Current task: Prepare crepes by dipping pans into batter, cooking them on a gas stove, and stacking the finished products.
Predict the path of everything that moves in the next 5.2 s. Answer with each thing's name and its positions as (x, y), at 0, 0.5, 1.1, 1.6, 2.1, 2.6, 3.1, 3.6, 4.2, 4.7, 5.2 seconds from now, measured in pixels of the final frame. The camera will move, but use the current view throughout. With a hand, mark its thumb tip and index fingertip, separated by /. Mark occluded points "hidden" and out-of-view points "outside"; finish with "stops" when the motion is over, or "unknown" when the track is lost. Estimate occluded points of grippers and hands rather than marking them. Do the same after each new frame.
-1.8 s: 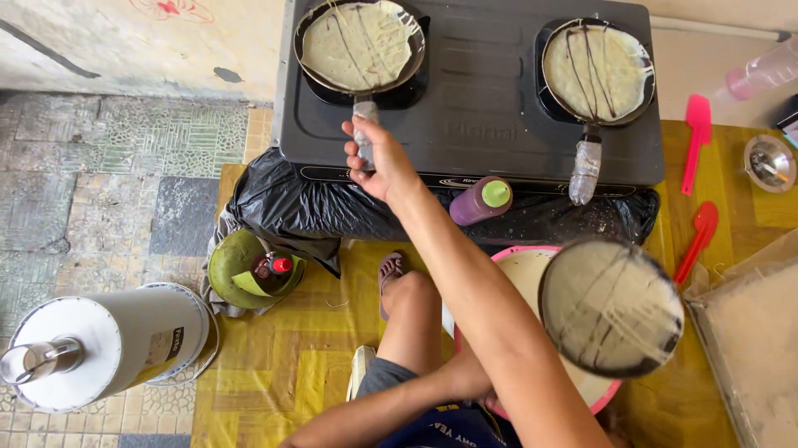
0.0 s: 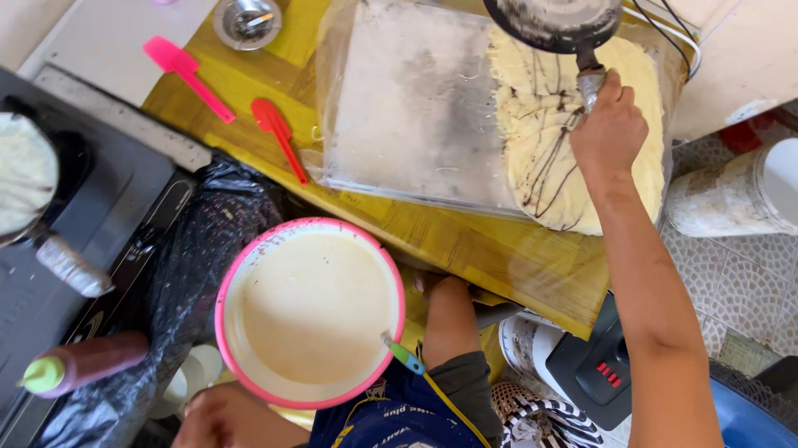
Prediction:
small black frying pan with wrapped handle: (552, 17) (2, 425) (144, 438) (310, 367) (173, 375) outside (253, 371) (249, 347) (224, 340) (253, 297) (313, 338)
ladle with green handle: (400, 352) (400, 352) (400, 352) (400, 352) (400, 352) (395, 341) (391, 330) (384, 326) (297, 330) (298, 359) (345, 315)
purple squeeze bottle with green cap: (85, 363) (137, 373) (212, 387) (366, 373) (272, 315) (115, 331) stops
left hand: (211, 413)/(218, 407) outside outside (341, 445)/outside outside outside outside (259, 421)/(240, 435) (248, 403)/(265, 420) (306, 383)/(322, 389) (313, 395)/(310, 422)
right hand: (590, 116)/(615, 75) (235, 367)/(242, 332) (220, 408)/(188, 343) (377, 397)/(361, 338) (267, 330)/(273, 261) (167, 356)/(162, 283) (420, 327)/(421, 321) (458, 327)/(438, 304) (402, 343)/(368, 327) (417, 382)/(379, 368) (425, 348)/(411, 319)

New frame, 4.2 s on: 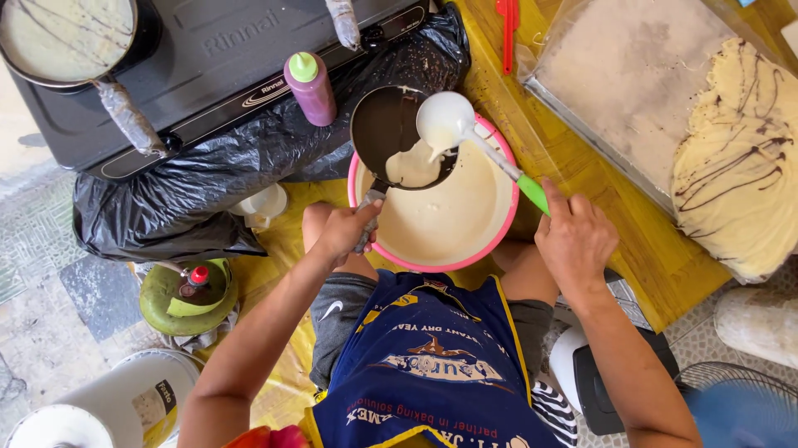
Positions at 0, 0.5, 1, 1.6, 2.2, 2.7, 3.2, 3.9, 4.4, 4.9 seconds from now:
small black frying pan with wrapped handle: (403, 137) (433, 125) (466, 178) (476, 169) (457, 174) (440, 175) (413, 165) outside outside outside
small black frying pan with wrapped handle: (343, 21) (343, 21) (343, 21) (343, 21) (343, 21) (343, 21) (343, 21) outside outside (791, 71)
ladle with green handle: (489, 152) (495, 164) (513, 172) (533, 167) (493, 232) (485, 238) (502, 248) stops
thin crepe with chocolate stripes: outside outside outside outside outside outside outside outside outside (750, 104)
left hand: (378, 202)/(375, 228) (419, 222)/(421, 237) (431, 227)/(413, 248) (426, 246)/(418, 262) (381, 235)/(359, 235) (380, 227)/(366, 230) (392, 232)/(379, 239) outside/(355, 13) outside/(327, 4) (351, 121)/(386, 154)
right hand: (554, 215)/(545, 181) (573, 237)/(561, 204) (554, 238)/(562, 206) (575, 235)/(585, 207) (523, 254)/(515, 243) (514, 254)/(501, 239) (372, 18)/(367, 24) (608, 74)/(569, 66) (730, 202)/(727, 190) (783, 166)/outside

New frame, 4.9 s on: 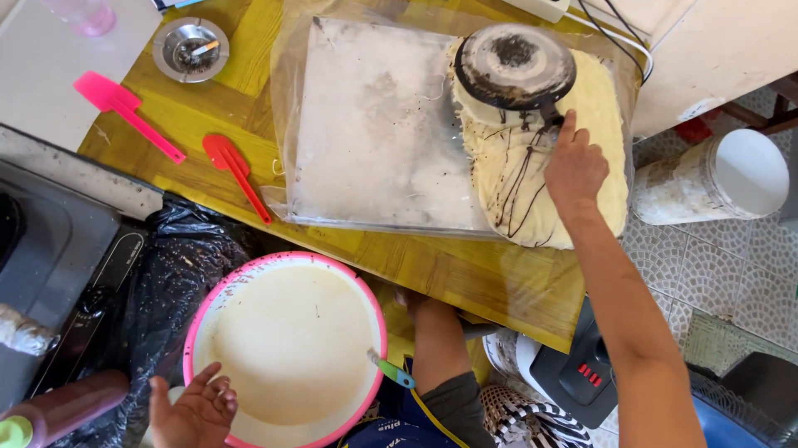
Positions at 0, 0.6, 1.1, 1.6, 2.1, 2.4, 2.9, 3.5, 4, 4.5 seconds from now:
small black frying pan with wrapped handle: (514, 67) (54, 312) outside (223, 177) (310, 123) (242, 201) (214, 222) (228, 231) outside outside
purple squeeze bottle with green cap: (62, 408) (62, 408) (62, 408) (62, 408) (62, 408) (62, 408) (62, 408) (62, 408) (62, 408) outside
thin crepe with chocolate stripes: (505, 109) (489, 95) (489, 95) (514, 82) (510, 78) (505, 77) (507, 80) stops
left hand: (146, 383)/(217, 368) (307, 395)/(264, 342) outside (327, 351)/(304, 338) (397, 301)/(375, 284) (347, 366)/(324, 345) (336, 376)/(312, 359) (330, 387)/(307, 370) outside outside
right hand: (564, 153)/(575, 112) (284, 336)/(270, 369) (232, 300)/(233, 290) (565, 63)/(575, 75) (556, 89)/(568, 91) (558, 71)/(555, 64) (539, 89)/(550, 92) (551, 106)/(557, 89) (120, 432)/(94, 348) outside/(175, 421)

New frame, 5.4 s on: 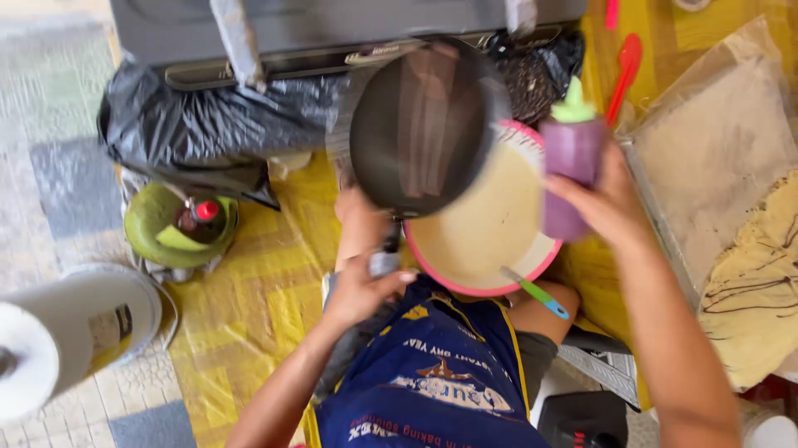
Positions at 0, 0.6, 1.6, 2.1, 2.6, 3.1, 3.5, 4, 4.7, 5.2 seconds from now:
small black frying pan with wrapped handle: (420, 127) (330, 144) (483, 179) (480, 156) (511, 147) (527, 223) (547, 219) (504, 191) (502, 203) (512, 178)
ladle with green handle: (535, 292) hidden (576, 262) (601, 218) (598, 235) (583, 235) (617, 243) (554, 270) (509, 286) (515, 293)
purple squeeze bottle with green cap: (571, 164) (407, 77) stops
left hand: (408, 276)/(394, 255) (358, 288)/(345, 276) (444, 234)/(419, 245) (450, 219)/(436, 238) (479, 248)/(473, 258) (493, 272)/(471, 280) (486, 288)/(472, 293) (447, 254)/(437, 231) (425, 244)/(425, 245) (449, 251)/(432, 247)
right hand: (548, 182)/(585, 127) (456, 202)/(467, 180) (614, 316)/(622, 291) (623, 287)/(640, 261) (630, 313)/(646, 287) (602, 299)/(621, 278) (633, 316)/(656, 296) (577, 310)/(587, 292) (530, 308)/(520, 294) (429, 192)/(415, 185)

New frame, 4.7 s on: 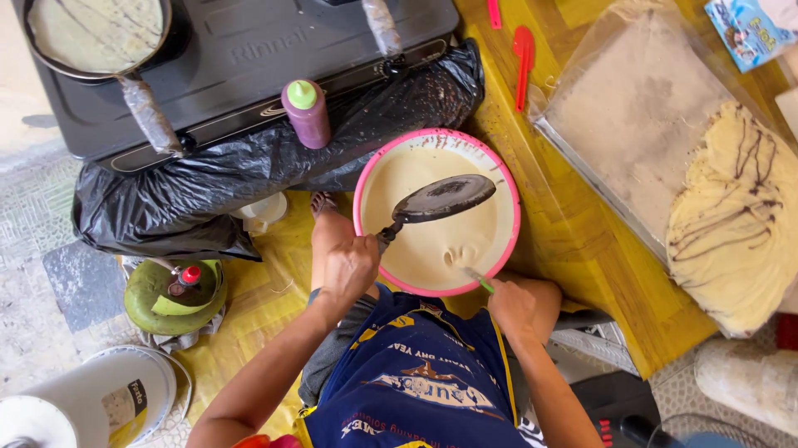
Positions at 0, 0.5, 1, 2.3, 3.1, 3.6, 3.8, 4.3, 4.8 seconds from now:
small black frying pan with wrapped handle: (97, 27) (97, 27) outside outside (727, 63) (168, 188) (201, 205) (429, 221) (437, 215)
small black frying pan with wrapped handle: (444, 199) (444, 174) (426, 104) hidden (126, 48) stops
ladle with green handle: (476, 276) (487, 282) (499, 288) stops
purple squeeze bottle with green cap: (307, 113) (307, 113) (307, 113) (307, 113) (307, 113) (307, 113) (315, 106) (470, 220) (515, 267)
thin crepe with chocolate stripes: (97, 27) (97, 27) outside (748, 153) (756, 153) stops
left hand: (369, 252)/(367, 252) (398, 253)/(383, 254) (367, 215)/(369, 230) (275, 160)/(270, 178) (436, 248)/(432, 238) (279, 286)/(276, 292) (277, 309)/(270, 321) (412, 306)/(400, 320) (420, 304)/(410, 314)
right hand: (498, 292)/(488, 281) (347, 203)/(339, 200) (122, 37)/(122, 60) (754, 243)/(797, 226) (682, 172)/(692, 180) (330, 165)/(350, 159) (302, 123)/(338, 78) (467, 250)/(478, 213) (492, 268)/(508, 229)

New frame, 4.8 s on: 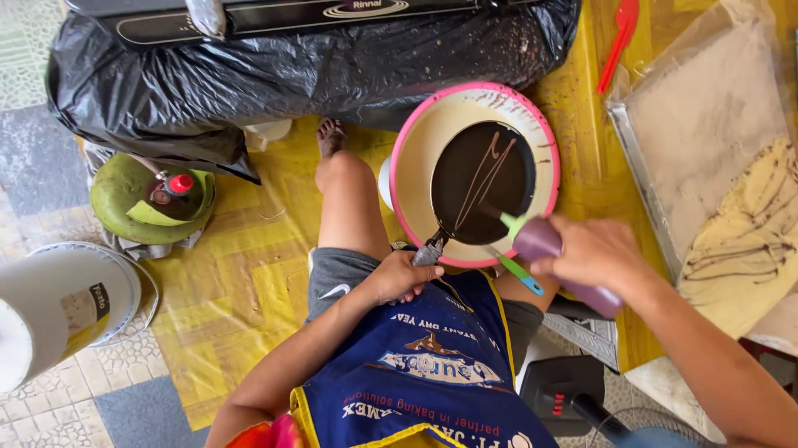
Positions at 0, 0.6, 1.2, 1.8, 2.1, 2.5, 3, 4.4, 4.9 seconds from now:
small black frying pan with wrapped handle: (483, 183) (116, 96) (455, 163) (486, 163) (500, 155) (490, 138) (545, 129) (522, 179) (514, 189)
ladle with green handle: (514, 269) (514, 269) (506, 253) (579, 246) (570, 218) (607, 194) (599, 218) (535, 250) (506, 261)
purple squeeze bottle with green cap: (561, 259) (411, 9) (403, 30) stops
left hand: (443, 272)/(427, 278) (246, 244)/(235, 224) (400, 249)/(386, 258) (420, 208)/(398, 199) (445, 204)/(425, 221) (432, 200)/(424, 221) (487, 218)/(476, 235) (428, 224)/(408, 217) (422, 224)/(419, 227)
right hand: (536, 255)/(559, 216) (378, 39)/outside (519, 268)/(524, 261) (611, 283)/(616, 262) (590, 276)/(602, 248) (620, 261)/(635, 235) (619, 291)/(632, 266) (550, 291)/(552, 270) (512, 282)/(511, 262)

